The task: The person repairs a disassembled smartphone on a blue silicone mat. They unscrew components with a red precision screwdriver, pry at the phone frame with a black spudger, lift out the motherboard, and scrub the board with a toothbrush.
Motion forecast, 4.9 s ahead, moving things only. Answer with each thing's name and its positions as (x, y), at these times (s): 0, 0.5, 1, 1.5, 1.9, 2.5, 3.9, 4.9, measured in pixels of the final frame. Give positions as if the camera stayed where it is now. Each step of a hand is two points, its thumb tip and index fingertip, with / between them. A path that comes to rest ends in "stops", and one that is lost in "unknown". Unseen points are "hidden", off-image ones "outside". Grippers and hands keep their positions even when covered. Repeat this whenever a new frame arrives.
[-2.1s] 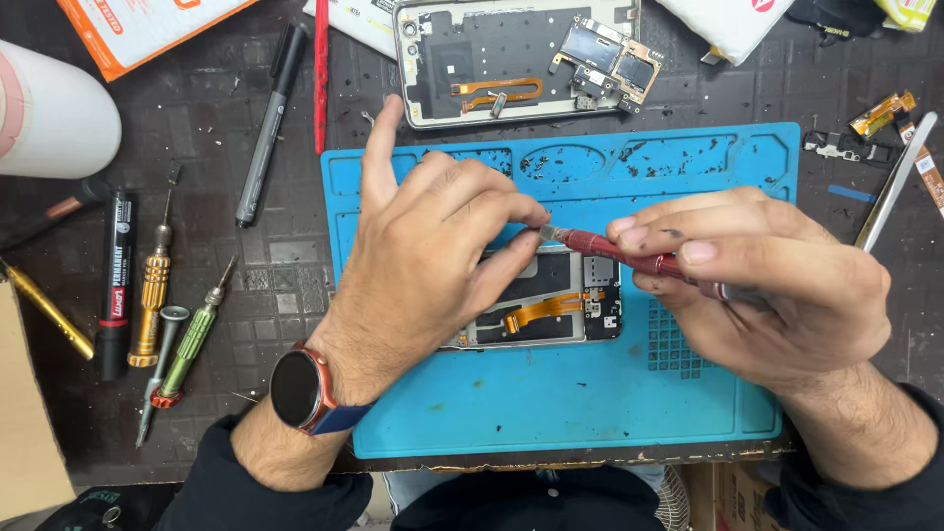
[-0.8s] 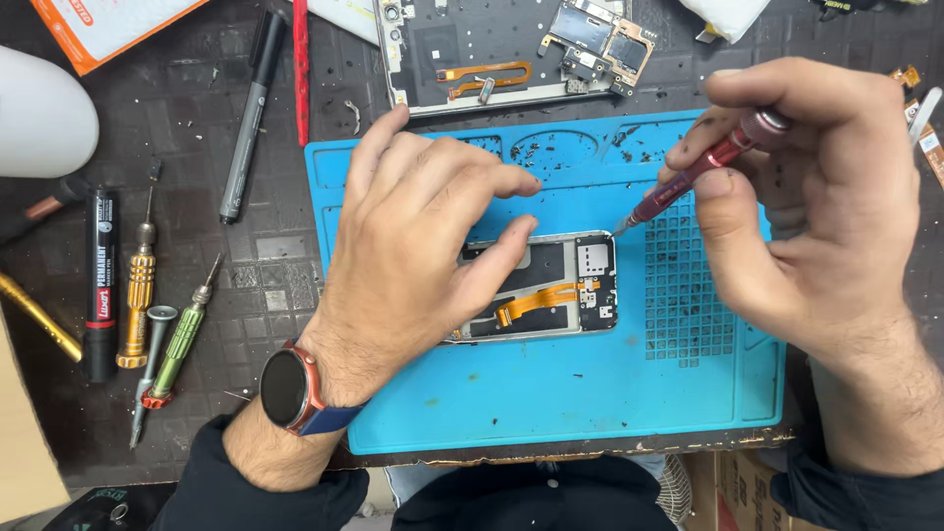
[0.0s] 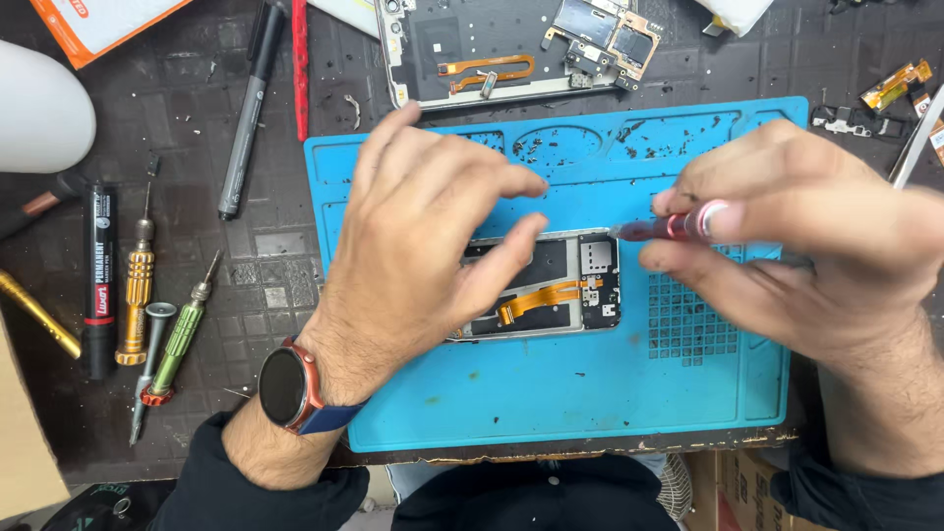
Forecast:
red precision screwdriver: (676, 227) (675, 234) (671, 226) (672, 232) (670, 235) (674, 236) (659, 226) (677, 179)
left hand: (530, 226)/(525, 191) (564, 363)/(566, 215) (557, 342)/(556, 224) (554, 340)/(555, 225) (556, 342)/(555, 225) (557, 345)/(556, 226) (554, 345)/(554, 222) (512, 231)/(446, 120)
right hand: (645, 243)/(707, 206) (658, 256)/(715, 229) (660, 240)/(715, 216) (661, 244)/(716, 231) (645, 245)/(694, 239) (657, 247)/(713, 228) (645, 237)/(700, 210) (694, 188)/(741, 154)

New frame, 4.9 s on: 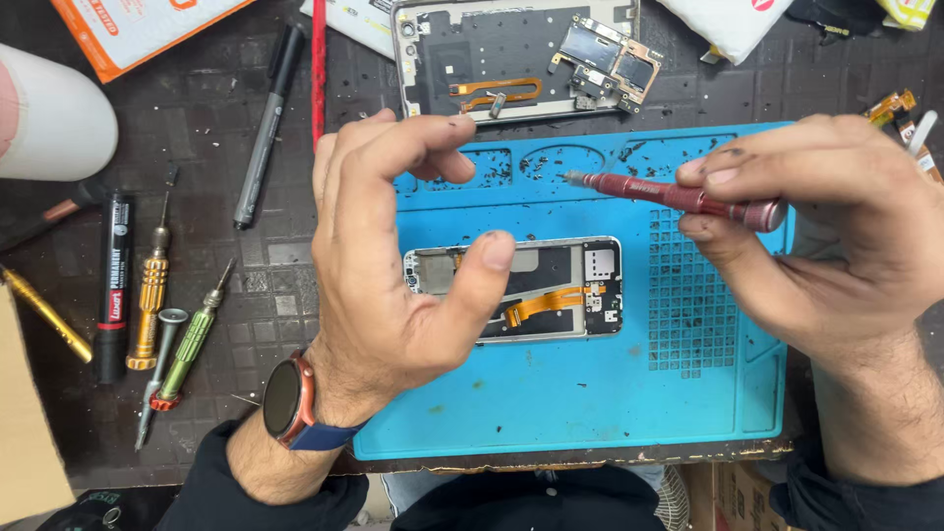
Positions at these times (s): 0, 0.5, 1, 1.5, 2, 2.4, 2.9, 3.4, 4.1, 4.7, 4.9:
red precision screwdriver: (676, 196) (642, 204) (652, 208) (670, 224) (671, 227) (675, 225) (744, 230) (694, 211) (652, 251) (651, 255) (650, 259)
left hand: (518, 244)/(456, 136) (504, 240)/(460, 153) (516, 219)/(493, 155) (534, 242)/(531, 213) (531, 234)/(530, 216) (531, 233)/(534, 215) (525, 232)/(527, 211) (520, 228)/(525, 206) (517, 218)/(518, 193) stops
right hand: (691, 205)/(737, 173) (657, 206)/(685, 185) (676, 215)/(707, 182) (684, 228)/(734, 194) (687, 231)/(733, 195) (689, 234)/(735, 197) (762, 251)/(764, 210) (681, 213)/(734, 159) (628, 306)/(655, 204) (620, 301)/(659, 211) (622, 303)/(660, 216)

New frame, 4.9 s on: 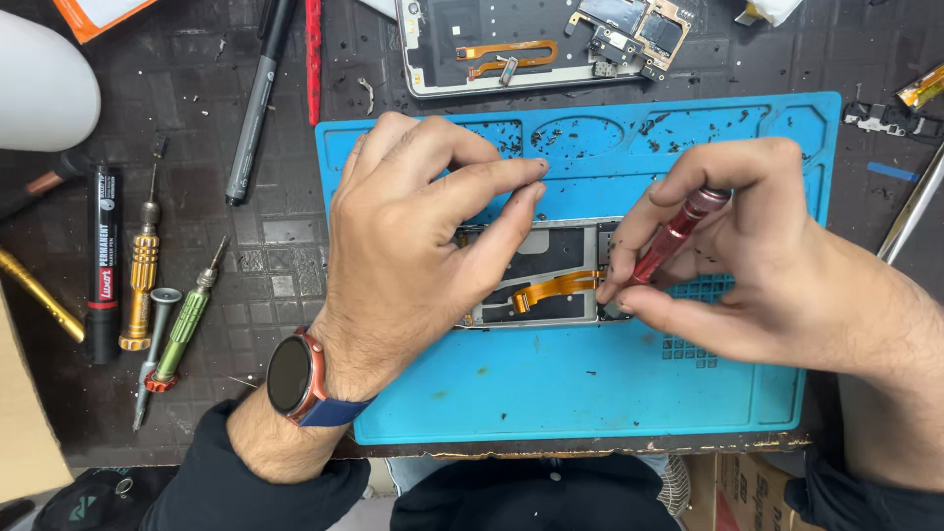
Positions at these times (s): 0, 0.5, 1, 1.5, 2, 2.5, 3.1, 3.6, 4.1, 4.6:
red precision screwdriver: (667, 243) (630, 323) (655, 325) (651, 366) (646, 361) (645, 355) (642, 354) (640, 354) (635, 366) (637, 349)
left hand: (526, 202)/(529, 170) (527, 201)/(529, 174) (528, 198)/(530, 171) (530, 197)/(532, 170) (538, 189)/(533, 169) (551, 200)/(512, 213) (537, 205)/(516, 200) (550, 206)/(553, 179) (547, 212)/(550, 186) (559, 211)/(561, 190)
right hand: (634, 289)/(681, 198) (653, 366)/(607, 346) (648, 364)/(601, 341) (670, 425)/(629, 400) (637, 371)/(673, 365) (633, 385)/(659, 372) (643, 380)/(660, 374) (657, 371)/(663, 369) (634, 403)/(643, 384) (639, 373)/(649, 355)

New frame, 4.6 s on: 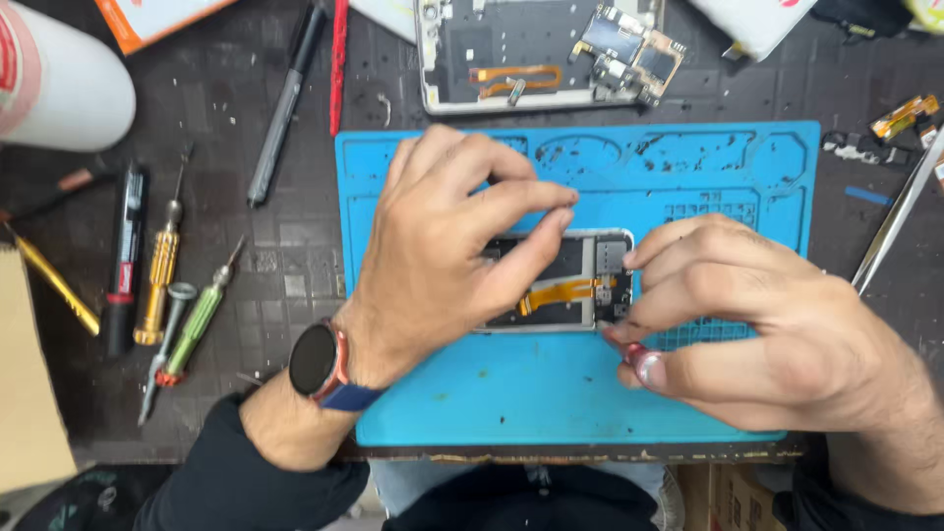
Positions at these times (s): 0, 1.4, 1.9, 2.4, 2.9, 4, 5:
red precision screwdriver: (631, 354) (625, 347) (626, 352) (618, 362) (602, 351) (720, 262) (716, 238)
left hand: (559, 222)/(561, 202) (562, 242)/(564, 221) (560, 242)/(564, 224) (558, 240)/(562, 222) (552, 239)/(555, 219) (566, 253)/(576, 236) (563, 248)/(577, 229)
right hand: (633, 379)/(643, 359) (623, 381)/(635, 359) (624, 386)/(636, 365) (632, 385)/(633, 369) (609, 378)/(606, 368) (664, 257)/(789, 222) (682, 234)/(805, 228)

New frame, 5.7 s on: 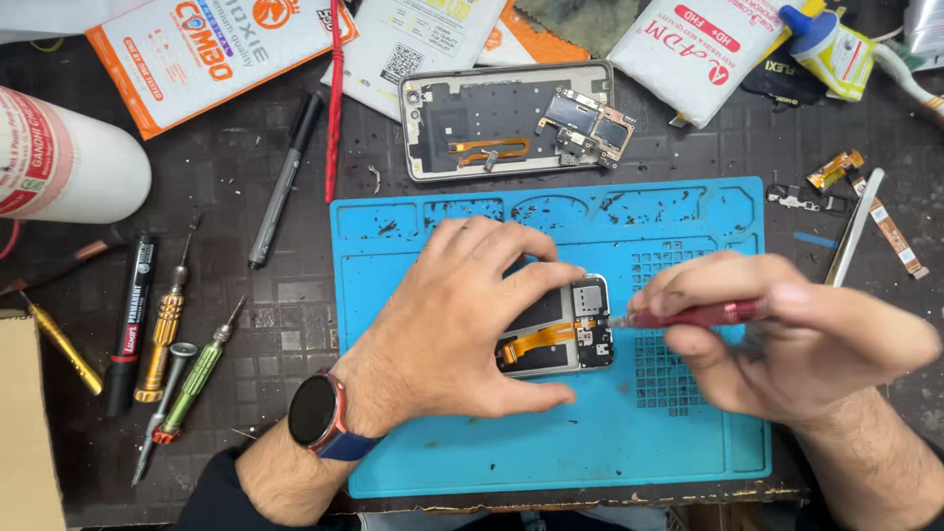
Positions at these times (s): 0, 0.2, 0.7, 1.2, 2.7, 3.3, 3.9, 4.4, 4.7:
red precision screwdriver: (696, 314) (671, 327) (654, 338) (648, 340) (660, 376) (657, 384) (661, 380) stops
left hand: (559, 397)/(573, 279) (550, 387)/(567, 279) (548, 377)/(561, 279) stops
right hand: (671, 320)/(716, 282) (657, 338)/(706, 279) (643, 355)/(653, 297) (639, 353)/(642, 301) (652, 393)/(683, 391) (657, 392)/(685, 399) (663, 387)/(691, 383) (665, 389)/(700, 394) (659, 395)/(698, 400)

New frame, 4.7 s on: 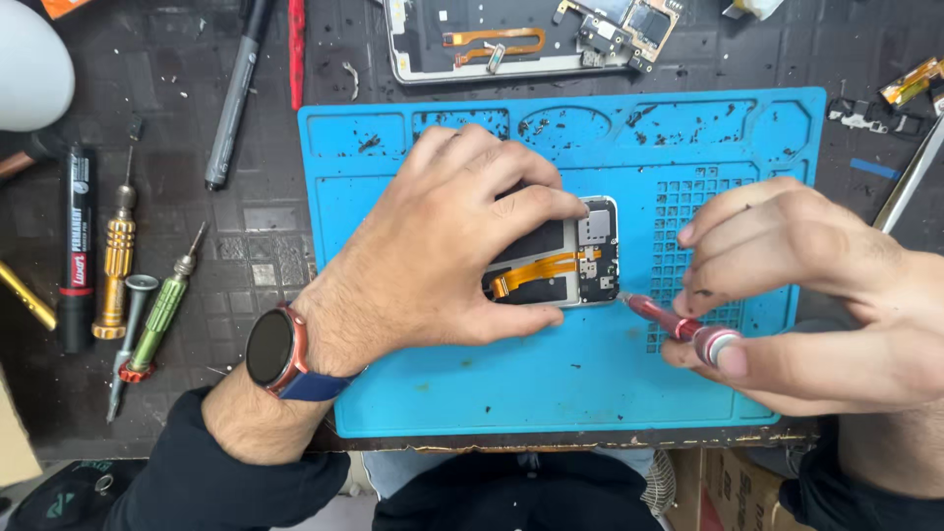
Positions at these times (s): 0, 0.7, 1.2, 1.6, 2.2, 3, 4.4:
red precision screwdriver: (679, 326) (679, 324) (681, 326) (680, 318) (676, 318) (640, 287) (849, 21)
left hand: (551, 320)/(575, 212) (548, 318)/(571, 212) (549, 320)/(572, 214) (551, 320)/(574, 214) (548, 318)/(570, 216) (560, 307)/(558, 148) (484, 148)/(482, 161)
right hand: (669, 343)/(715, 351) (671, 345)/(724, 344) (680, 330)/(709, 340) (666, 333)/(711, 333) (672, 323)/(693, 327) (651, 294)/(652, 261) (845, 62)/(847, 21)

